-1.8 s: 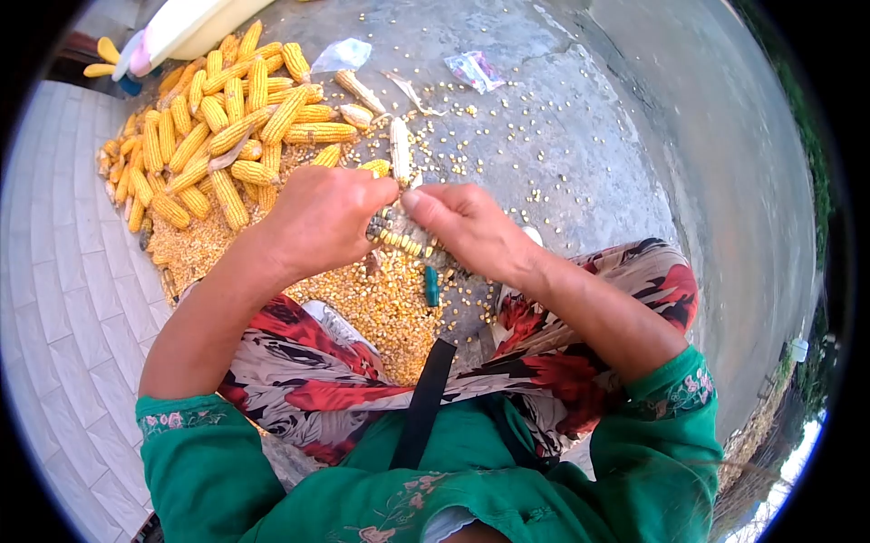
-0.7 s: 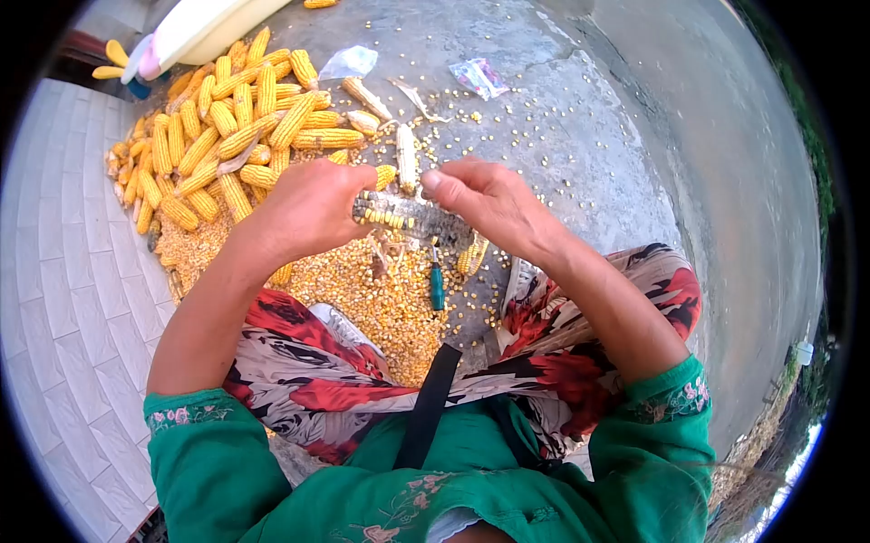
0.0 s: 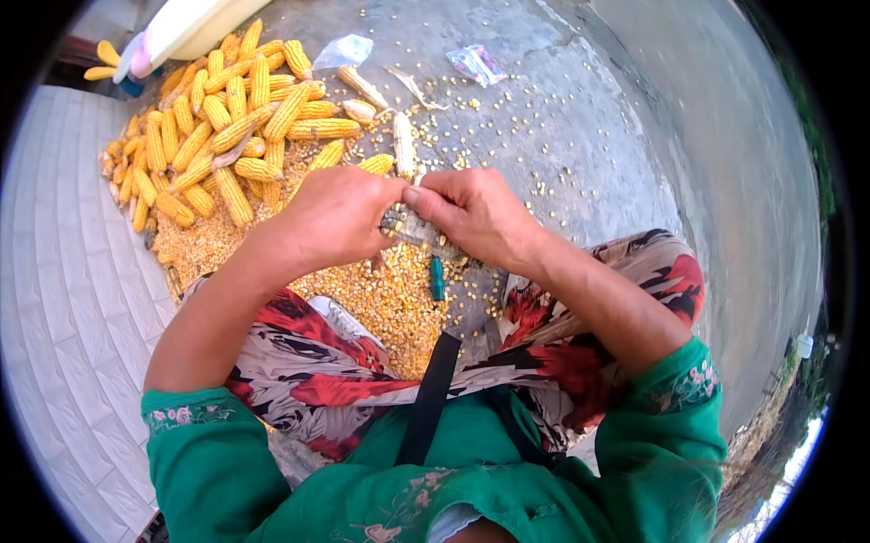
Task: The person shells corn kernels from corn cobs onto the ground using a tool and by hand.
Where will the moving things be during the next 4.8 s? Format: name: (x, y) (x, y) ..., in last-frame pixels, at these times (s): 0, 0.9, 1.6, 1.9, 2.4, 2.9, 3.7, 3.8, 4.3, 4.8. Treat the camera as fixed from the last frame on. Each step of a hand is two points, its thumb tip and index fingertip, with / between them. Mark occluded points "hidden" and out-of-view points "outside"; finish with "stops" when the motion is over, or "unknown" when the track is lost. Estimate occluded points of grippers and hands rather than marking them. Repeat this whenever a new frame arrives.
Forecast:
greyish, mostly shelled corn cob: (419, 231) (410, 196) (420, 191) (411, 196) (417, 208) (393, 197) (623, 158) hidden hidden hidden
left hand: (389, 239)/(393, 203) (388, 221)/(377, 187) (406, 219)/(403, 181) (402, 223)/(399, 185) (406, 239)/(420, 194) (387, 227)/(387, 190) (339, 176)/(343, 139) (335, 181)/(339, 143) (362, 202)/(370, 166) (323, 246)/(338, 208)
right hand: (413, 205)/(421, 203) (410, 182)/(417, 177) (404, 206)/(418, 171) (409, 203)/(419, 185) (412, 229)/(410, 188) (408, 219)/(417, 185) (643, 239)/(636, 181) (768, 277)/(765, 244) (777, 250)/(775, 222) (472, 240)/(459, 222)

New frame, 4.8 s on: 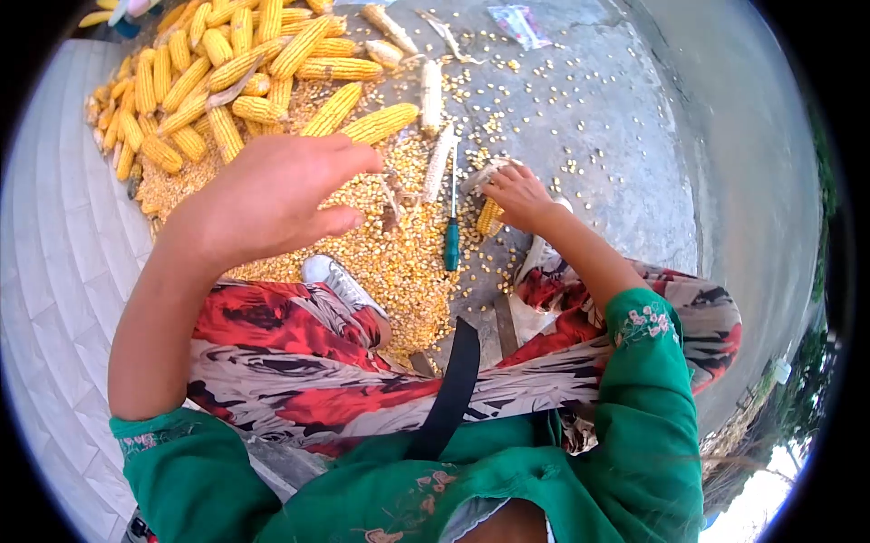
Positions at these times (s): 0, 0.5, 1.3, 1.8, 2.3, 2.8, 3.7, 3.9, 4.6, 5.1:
partly shelled yellow corn cob: (491, 212) (478, 192) (495, 202) (471, 180) (440, 146) (450, 145) (439, 123) (451, 104) (462, 89) (458, 76)
left hand: (345, 210)/(369, 162) (316, 215)/(338, 160) (452, 240)/(472, 127) (435, 222)/(467, 136) (430, 205)/(435, 113) (420, 191)/(437, 99) (386, 193)/(384, 100) (390, 172)/(393, 78) (403, 147)/(402, 51) (396, 129)/(395, 37)
right hand: (497, 210)/(486, 189) (480, 212)/(490, 189) (514, 187)/(485, 196) (486, 229)/(487, 164) (467, 196)/(480, 108) (460, 204)/(467, 105) (514, 114)/(479, 118) (502, 149)/(464, 131) (495, 159)/(477, 63) (543, 78)/(480, 60)

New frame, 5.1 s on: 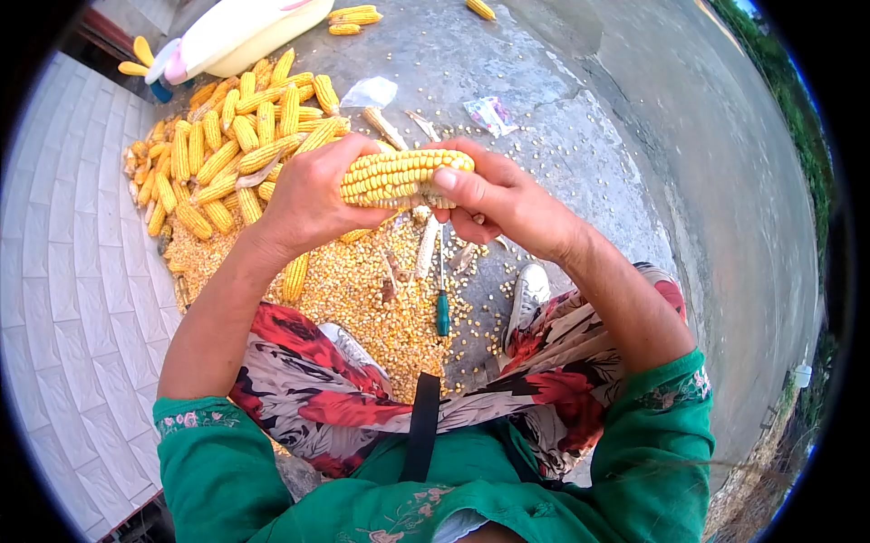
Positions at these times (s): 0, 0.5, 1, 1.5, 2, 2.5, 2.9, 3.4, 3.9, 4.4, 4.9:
partly shelled yellow corn cob: (406, 179) (410, 186) (411, 196) (405, 192) (413, 199) (422, 224) (420, 203) (415, 211) (416, 215) (422, 214) (426, 204)
left hand: (381, 211)/(378, 155) (390, 239)/(389, 170) (396, 239)/(396, 177) (396, 212)/(395, 186) (400, 218)/(409, 188) (404, 184)/(408, 196) (383, 199)/(400, 178) (394, 184)/(403, 181) (405, 174)/(411, 182) (412, 181)/(417, 175) (382, 167)/(419, 162)
right hand: (437, 176)/(422, 167) (425, 219)/(427, 147) (443, 157)/(442, 195) (442, 150)/(435, 183) (423, 213)/(418, 185) (421, 192)/(426, 199) (428, 163)/(428, 188) (416, 189)/(430, 195) (418, 190)/(427, 195) (427, 179)/(428, 189) (429, 171)/(440, 196)

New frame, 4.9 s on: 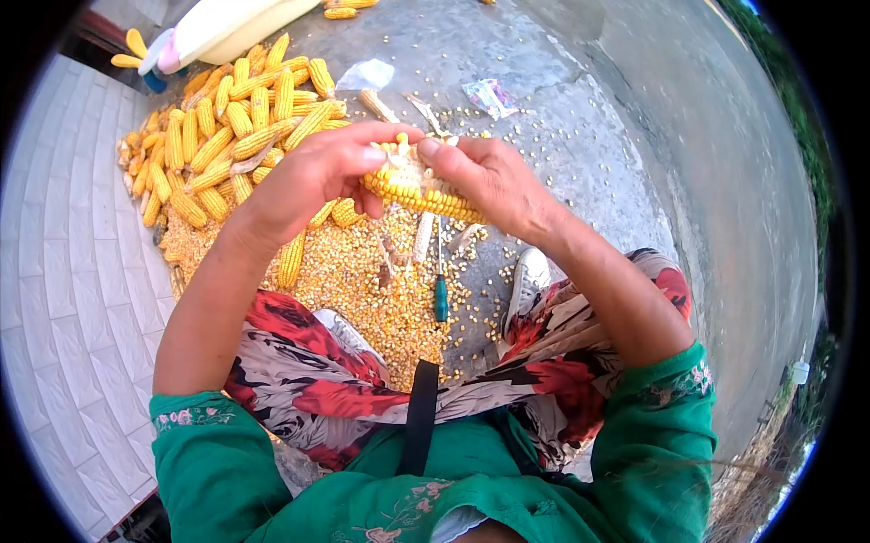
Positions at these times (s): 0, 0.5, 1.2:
left hand: (374, 145)/(414, 141) (388, 133)/(403, 148) (385, 152)/(397, 150)
right hand: (424, 149)/(437, 176) (415, 159)/(428, 182) (399, 195)/(422, 172)

